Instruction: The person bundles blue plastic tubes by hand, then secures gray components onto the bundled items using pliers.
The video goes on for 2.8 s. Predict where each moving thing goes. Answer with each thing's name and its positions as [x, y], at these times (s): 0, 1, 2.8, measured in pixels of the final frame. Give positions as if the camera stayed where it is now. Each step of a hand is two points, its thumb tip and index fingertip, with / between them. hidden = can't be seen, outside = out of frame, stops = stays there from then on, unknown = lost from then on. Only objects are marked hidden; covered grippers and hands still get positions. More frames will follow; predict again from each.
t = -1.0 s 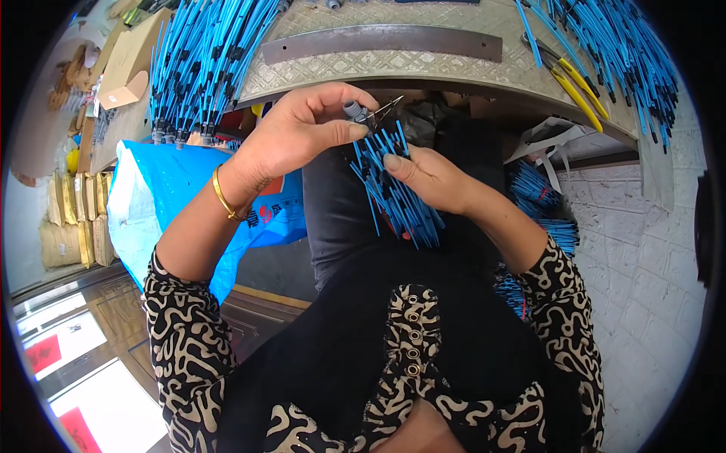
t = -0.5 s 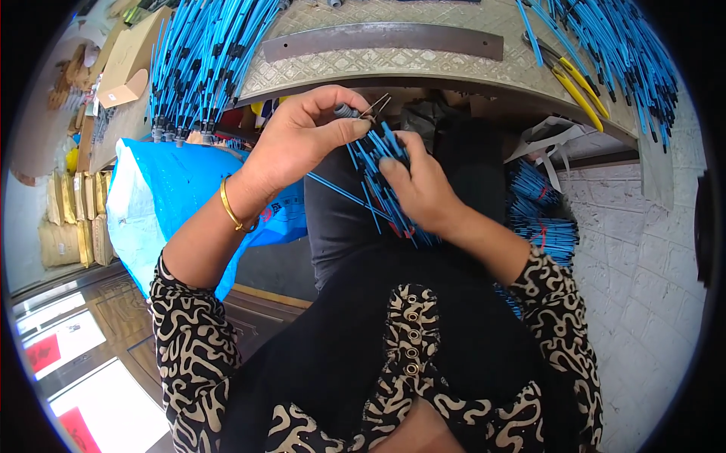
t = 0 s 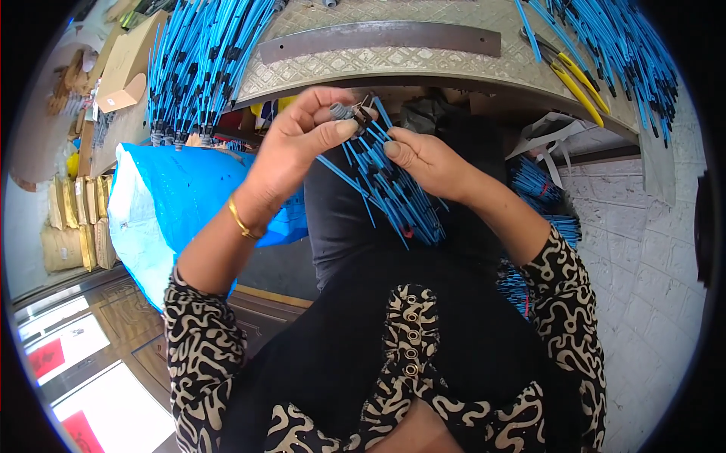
bundle of blue plastic tubes: [397, 190] [383, 190] [412, 203]
gray plastic component with wire: [343, 111] [317, 112] [385, 161]
left hand: [355, 126]/[362, 104] [323, 109]/[348, 114] [408, 171]/[396, 162]
right hand: [384, 148]/[382, 156] [364, 152]/[377, 148] [405, 171]/[413, 165]

